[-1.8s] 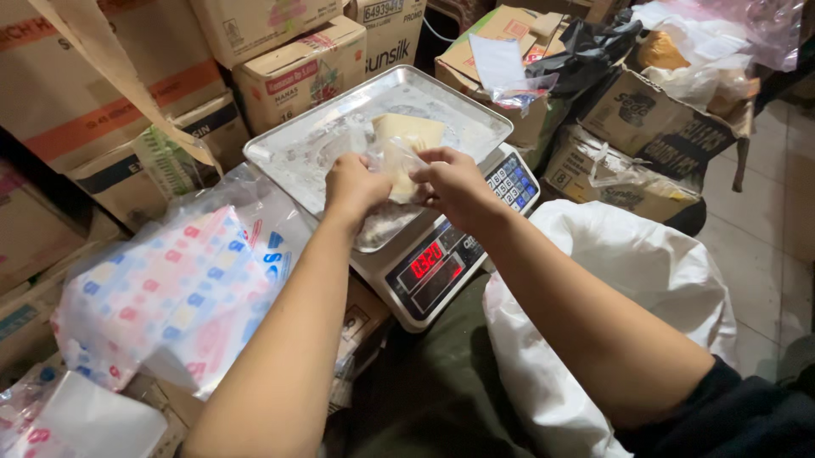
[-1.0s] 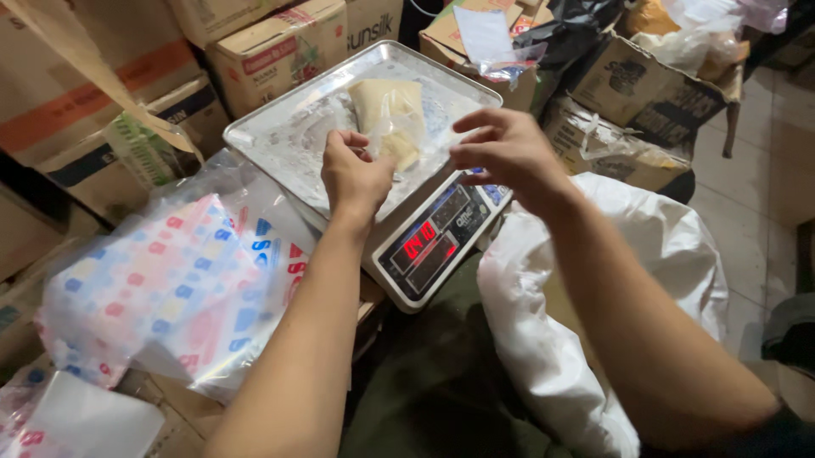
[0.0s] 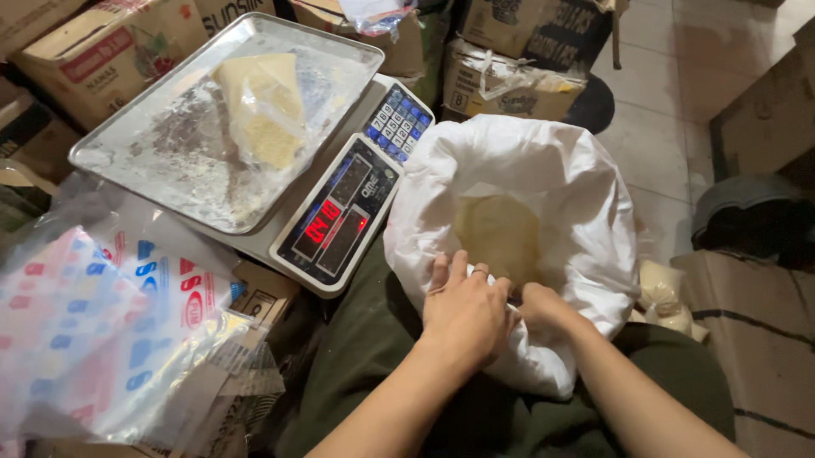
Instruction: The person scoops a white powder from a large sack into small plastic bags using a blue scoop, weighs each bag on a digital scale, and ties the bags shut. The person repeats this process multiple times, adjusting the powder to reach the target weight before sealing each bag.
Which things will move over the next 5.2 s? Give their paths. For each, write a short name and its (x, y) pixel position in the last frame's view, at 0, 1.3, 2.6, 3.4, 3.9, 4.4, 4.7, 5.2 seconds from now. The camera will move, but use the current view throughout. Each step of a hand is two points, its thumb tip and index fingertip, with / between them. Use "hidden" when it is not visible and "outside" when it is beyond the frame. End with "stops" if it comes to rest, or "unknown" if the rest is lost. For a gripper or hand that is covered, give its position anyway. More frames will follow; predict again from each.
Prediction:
blue plastic scoop: hidden (529, 266) (493, 283) (527, 226) (519, 185) (322, 164) (298, 159) (274, 130)
left hand: (513, 320)/(500, 290) (501, 339)/(487, 334) (493, 346)/(488, 335) (506, 343)/(510, 310) (409, 191)/(401, 183) (236, 162)/(213, 146) (246, 153)/(240, 152) (242, 141)/(230, 145)
right hand: (514, 314)/(517, 312) (528, 290)/(539, 287) (504, 286)/(500, 289) (568, 244)/(563, 248) (587, 199)/(578, 210) (377, 157)/(385, 175) (337, 145)/(351, 150) (285, 80)/(306, 73)

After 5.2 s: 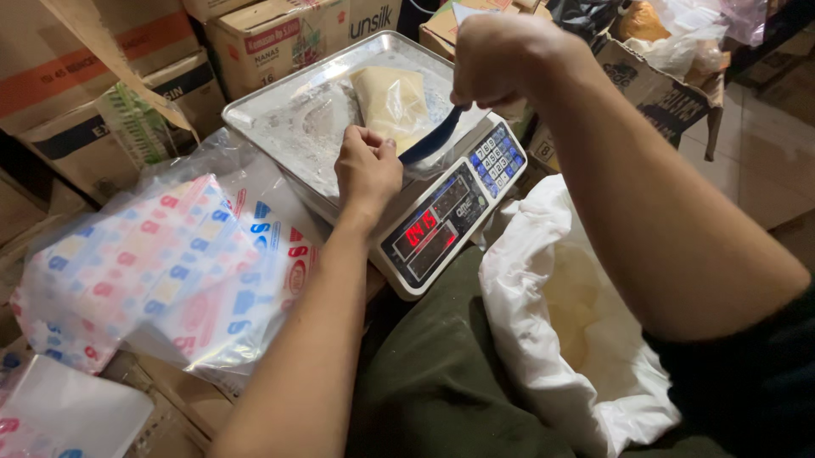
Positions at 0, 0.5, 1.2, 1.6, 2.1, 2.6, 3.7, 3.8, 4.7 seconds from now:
small clear plastic bag of powder: (392, 109) (390, 113) (403, 121) (407, 125) (407, 125) (407, 125) (407, 125) (407, 125) (394, 114)
blue plastic scoop: (433, 137) (436, 116) (630, 226) (564, 310) (529, 285) (531, 296) (616, 230) (590, 213) (437, 157)
left hand: (390, 140)/(377, 141) (399, 164)/(376, 136) (411, 162)/(413, 164) (559, 251)/(581, 227) (569, 332)/(583, 320) (560, 335)/(572, 324) (488, 195)/(493, 183) (465, 193)/(470, 180) (386, 166)/(381, 151)
right hand: (460, 101)/(477, 100) (444, 75)/(456, 73) (713, 202)/(727, 220) (597, 322)/(595, 315) (536, 333)/(548, 330) (550, 332)/(557, 341) (685, 254)/(683, 283) (656, 233)/(650, 256) (483, 134)/(483, 128)

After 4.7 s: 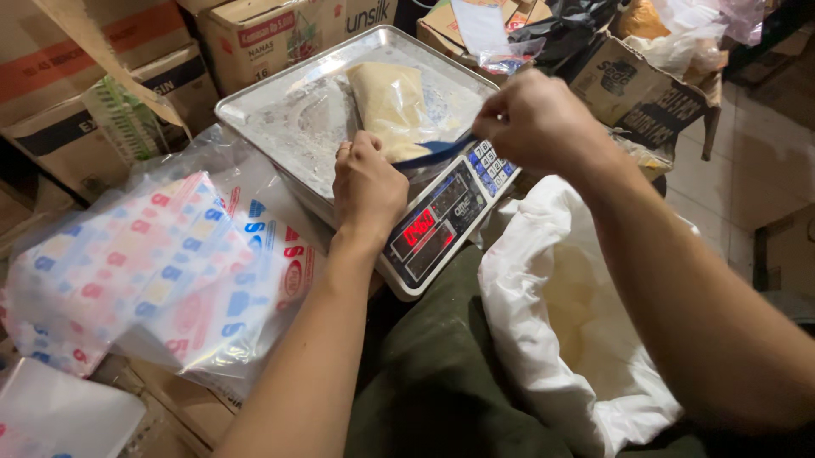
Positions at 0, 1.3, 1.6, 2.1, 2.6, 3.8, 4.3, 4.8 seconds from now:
small clear plastic bag of powder: (388, 108) (388, 115) (396, 122) stops
blue plastic scoop: (433, 153) (449, 133) (514, 162) (629, 314) (550, 323) (606, 303) (673, 235) (505, 193)
left hand: (380, 162)/(374, 146) (385, 164)/(366, 140) (385, 174)/(367, 152) (400, 176)/(385, 152) (408, 174)/(395, 148) (563, 257)/(566, 242) (471, 211)/(470, 195) (395, 198)/(372, 182)
right hand: (481, 129)/(480, 123) (494, 60)/(497, 68) (593, 133)/(579, 133) (685, 301)/(697, 314) (561, 345)/(558, 338) (635, 342)/(623, 346) (725, 273)/(702, 285) (558, 193)/(546, 205)

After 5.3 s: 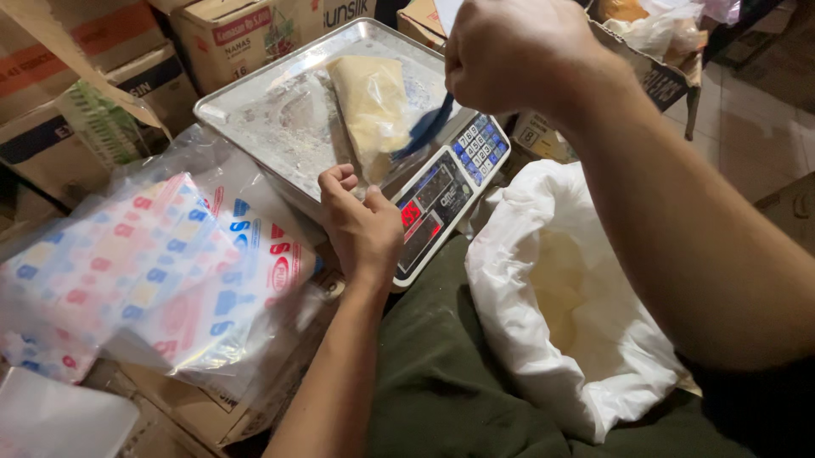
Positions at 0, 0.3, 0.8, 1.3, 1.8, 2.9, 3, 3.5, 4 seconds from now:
small clear plastic bag of powder: (372, 113) (372, 118) (387, 120) (387, 120) (387, 120) (387, 120) (387, 120) (387, 120) (375, 105)
blue plastic scoop: (429, 129) (430, 142) (607, 201) (627, 255) (558, 332) (545, 298) stops
left hand: (369, 188)/(346, 172) (372, 187)/(348, 172) (402, 191)/(382, 173) (518, 237)/(519, 222) (553, 275)/(551, 259) (514, 236)/(518, 255) (517, 240)/(510, 261) (412, 171)/(398, 136) (384, 151)/(364, 149)
right hand: (473, 85)/(465, 80) (477, 97)/(478, 87) (689, 177)/(685, 186) (720, 244)/(711, 252) (536, 309)/(543, 317) (608, 212)/(605, 248) (606, 211)/(596, 214) (433, 156)/(454, 136) (410, 151)/(413, 174)

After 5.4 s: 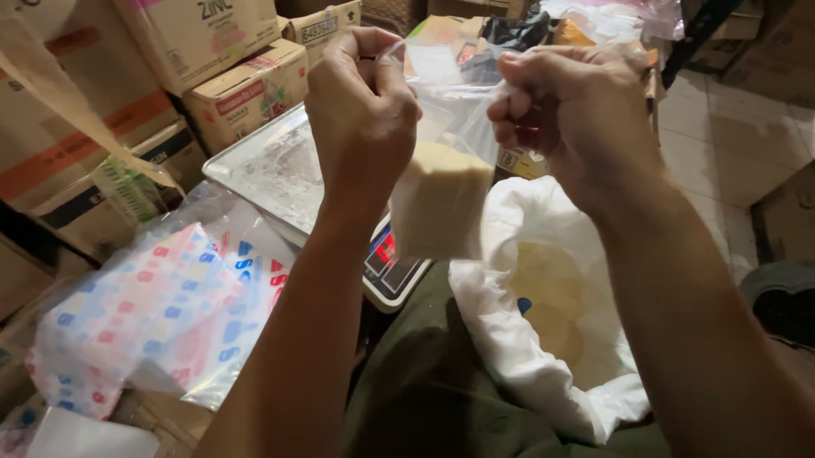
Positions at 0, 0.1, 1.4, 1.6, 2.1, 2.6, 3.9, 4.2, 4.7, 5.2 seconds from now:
small clear plastic bag of powder: (442, 191) (463, 203) (516, 262) (503, 270) (518, 250) (511, 266) (517, 299) (516, 298) (505, 293) (516, 286)
left hand: (392, 45)/(398, 47) (409, 51)/(413, 55) (507, 157)/(500, 165) (521, 170)/(518, 173) (505, 238)/(494, 177) (492, 213)/(476, 232) (508, 242)/(507, 228) (517, 239)/(522, 246) (507, 225)/(516, 243) (494, 267)/(500, 249)
right hand: (521, 58)/(521, 85) (545, 58)/(542, 84) (533, 247)/(524, 180) (488, 236)/(482, 224) (504, 202)/(485, 180) (506, 200)/(481, 204) (518, 185)/(511, 206) (540, 170)/(532, 175) (527, 235)/(508, 211) (538, 246)/(515, 252)

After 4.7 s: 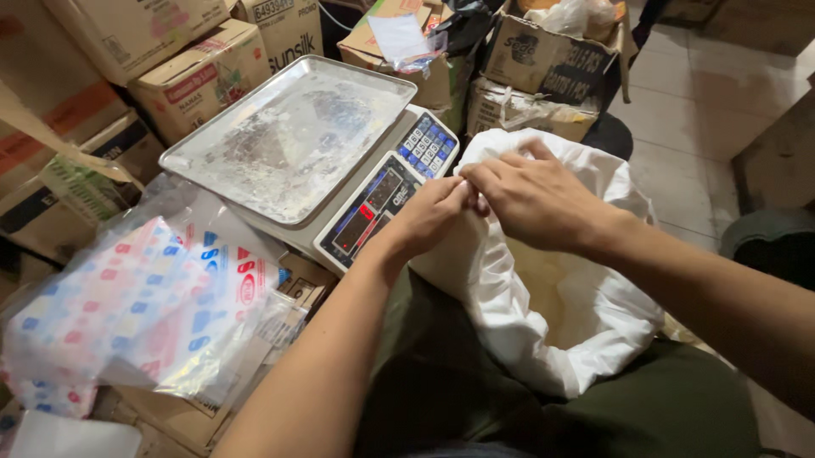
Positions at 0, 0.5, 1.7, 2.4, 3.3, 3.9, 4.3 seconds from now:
small clear plastic bag of powder: (448, 254) (450, 250) (546, 193) (515, 160) (462, 277) (458, 277) (455, 274)
left hand: (470, 188)/(482, 206) (455, 231)/(461, 212) (460, 143)/(463, 147) (486, 147)/(485, 145) (476, 225)/(481, 218) (461, 209)/(456, 209) (458, 206)/(458, 202)
right hand: (485, 195)/(465, 172) (497, 206)/(478, 214) (469, 187)/(461, 179) (485, 175)/(481, 183) (500, 202)/(486, 214) (467, 231)/(468, 215) (459, 213)/(461, 207)

